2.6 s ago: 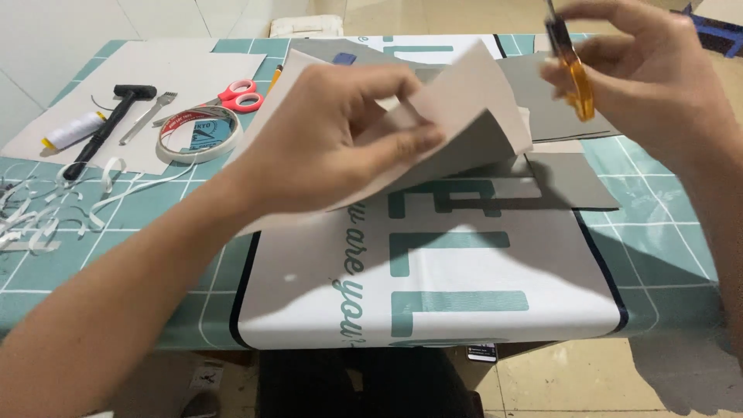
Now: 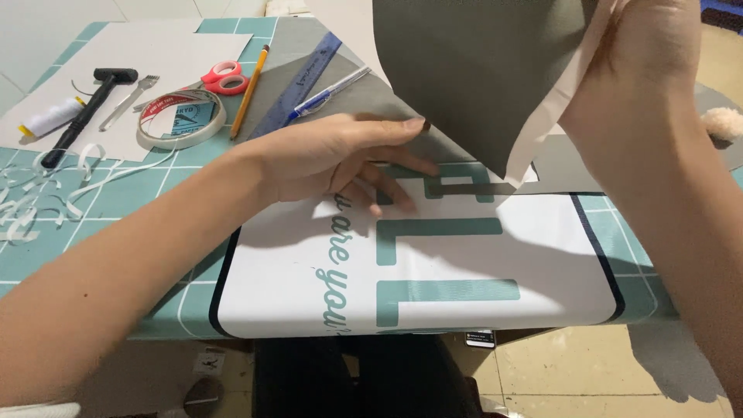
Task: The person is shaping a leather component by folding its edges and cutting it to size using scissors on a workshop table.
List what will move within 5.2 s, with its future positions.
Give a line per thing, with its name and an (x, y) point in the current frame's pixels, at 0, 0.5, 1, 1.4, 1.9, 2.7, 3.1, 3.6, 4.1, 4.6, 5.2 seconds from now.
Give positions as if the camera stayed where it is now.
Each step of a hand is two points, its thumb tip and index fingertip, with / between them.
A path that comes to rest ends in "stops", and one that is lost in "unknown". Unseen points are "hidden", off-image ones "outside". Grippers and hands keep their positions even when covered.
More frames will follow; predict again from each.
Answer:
gray leather panel with pale pink backing sheet: (476, 64) (467, 64) (449, 64) (369, 62) (349, 64) (350, 51) outside outside outside outside outside
orange-handled scissors: hidden hidden (549, 4) (553, 31) (543, 61) (572, 36) (527, 47) (479, 91) (474, 96) stops
left hand: (424, 123)/(441, 147) (433, 116)/(454, 131) (396, 75)/(418, 56) (303, 33)/(324, 8) (277, 100)/(289, 61) (286, 70)/(284, 39) outside outside outside outside outside

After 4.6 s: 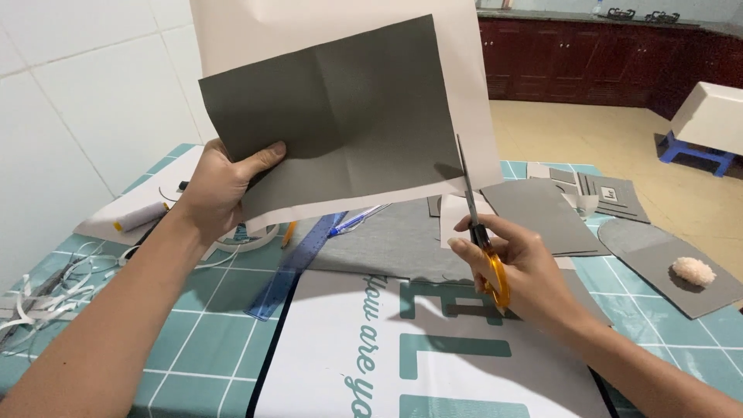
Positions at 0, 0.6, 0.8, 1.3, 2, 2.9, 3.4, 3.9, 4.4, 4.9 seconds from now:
gray leather panel with pale pink backing sheet: (334, 115) (337, 117) (337, 118) (346, 130) (348, 133) (355, 141) (360, 147) (361, 148) (371, 158) (373, 163)
orange-handled scissors: (478, 235) (479, 237) (480, 237) (482, 234) (484, 233) (487, 231) (491, 234) (489, 236) (503, 251) (503, 243)
left hand: (300, 142)/(292, 140) (299, 139)/(293, 136) (301, 140)/(295, 138) (311, 152)/(302, 151) (312, 156)/(306, 152) (320, 164)/(308, 165) (325, 167)/(315, 165) (325, 168)/(314, 164) (335, 177)/(322, 176) (339, 180)/(324, 180)
right hand: (458, 250)/(453, 230) (457, 253)/(453, 231) (457, 254)/(453, 233) (458, 247)/(453, 226) (458, 245)/(453, 225) (460, 242)/(456, 228) (467, 241)/(463, 242) (468, 245)/(464, 236) (477, 246)/(468, 220) (472, 242)/(464, 224)

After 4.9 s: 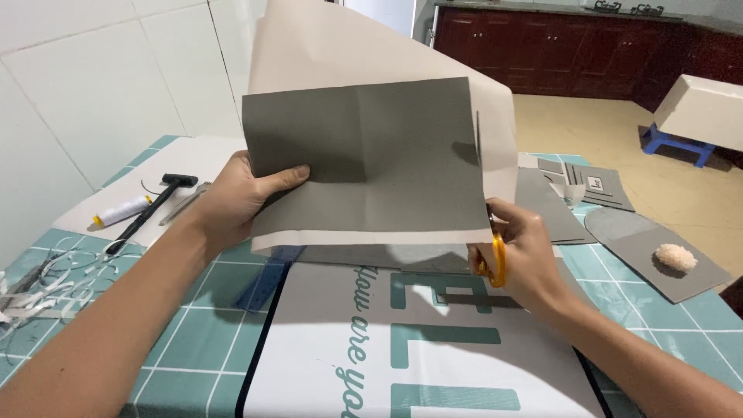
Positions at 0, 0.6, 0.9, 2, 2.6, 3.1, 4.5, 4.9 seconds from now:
gray leather panel with pale pink backing sheet: (363, 152) (365, 155) (363, 155) (373, 173) (376, 182) (377, 180) (388, 194) (368, 160)
orange-handled scissors: (493, 232) (493, 248) (492, 250) (498, 242) (500, 228) (498, 226) (502, 219) (499, 205)
left hand: (329, 169)/(313, 169) (329, 171)/(315, 168) (328, 172)/(315, 169) (334, 184)/(325, 180) (336, 192)/(330, 186) (335, 191)/(328, 186) (317, 231)/(328, 211) (277, 147)/(271, 141)
right hand: (463, 231)/(455, 214) (464, 231)/(459, 213) (463, 236)/(460, 215) (453, 221)/(453, 212) (454, 209)/(452, 207) (453, 210)/(456, 209) (469, 212)/(461, 200) (469, 206)/(475, 224)

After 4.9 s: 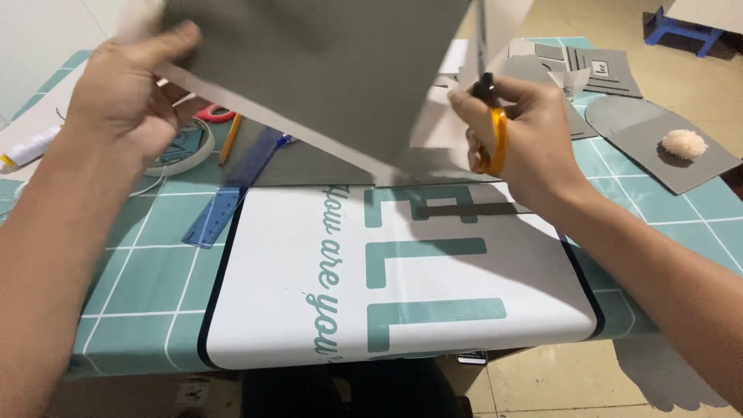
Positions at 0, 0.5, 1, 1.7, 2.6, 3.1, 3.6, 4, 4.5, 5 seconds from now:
gray leather panel with pale pink backing sheet: (325, 52) (325, 101) (303, 80) (252, 34) (248, 49) (257, 60) (270, 70) (268, 67) (277, 76) (272, 71)
orange-handled scissors: (488, 93) (463, 111) (452, 119) (440, 138) (435, 145) stops
left hand: (200, 38)/(193, 32) (268, 122)/(242, 108) (285, 107)/(284, 87) (186, 18)/(193, 5) (207, 35)/(201, 10) (207, 38)/(192, 4) (212, 44)/(202, 25) (216, 44)/(208, 30) (220, 51)/(215, 35) (224, 53)/(203, 21)
right hand: (452, 97)/(459, 120) (428, 118)/(442, 142) (420, 132)/(423, 147) (408, 152)/(422, 171) (406, 166)/(416, 178) (405, 166)/(412, 173) stops

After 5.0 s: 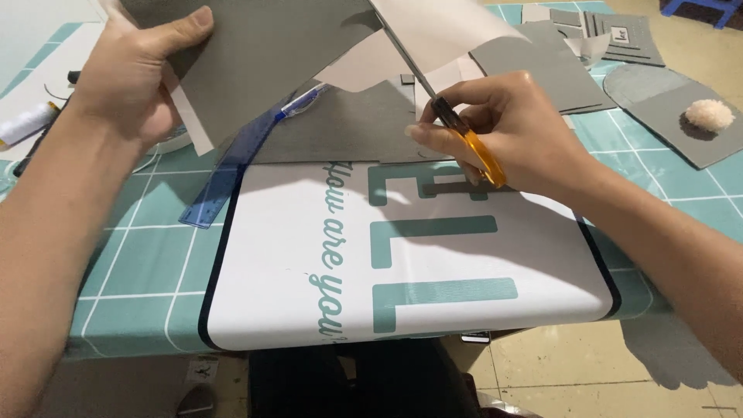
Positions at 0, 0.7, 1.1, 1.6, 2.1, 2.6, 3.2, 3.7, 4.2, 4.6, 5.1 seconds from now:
gray leather panel with pale pink backing sheet: (267, 35) (271, 40) (271, 42) (271, 36) (271, 38) (274, 42) (270, 48) (269, 46) outside outside outside
left hand: (214, 13)/outside (210, 13)/outside (208, 9)/outside (203, 3)/outside (204, 7)/outside (199, 7)/outside (197, 7)/outside (199, 6)/outside (215, 1)/outside outside outside
right hand: (410, 135)/(419, 142) (413, 142)/(421, 147) (410, 145)/(417, 147) (413, 139)/(422, 153) (411, 143)/(418, 152) (412, 142)/(419, 152) (409, 149)/(420, 157) (409, 153)/(418, 156) (412, 134)/(415, 154) (411, 126)/(416, 150) (413, 124)/(413, 144)

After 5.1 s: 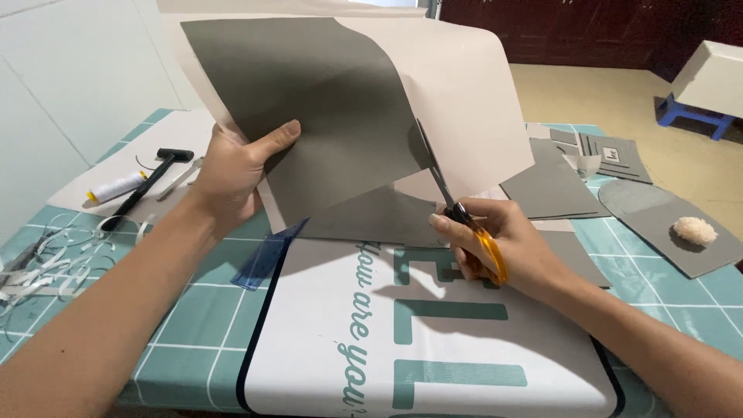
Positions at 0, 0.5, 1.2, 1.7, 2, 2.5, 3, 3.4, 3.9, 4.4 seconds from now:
gray leather panel with pale pink backing sheet: (323, 111) (321, 111) (339, 121) (339, 122) (339, 124) (339, 127) (344, 128) (343, 129) (351, 136) (355, 140)
left hand: (305, 118)/(296, 95) (311, 117)/(303, 94) (320, 129)/(314, 109) (316, 127)/(312, 104) (310, 138)/(306, 117) (310, 147)/(306, 129) (320, 141)/(315, 124) (324, 138)/(316, 120) (333, 145)/(329, 128) (328, 156)/(323, 140)
right hand: (436, 224)/(434, 237) (433, 229)/(431, 231) (436, 220)/(430, 220) stops

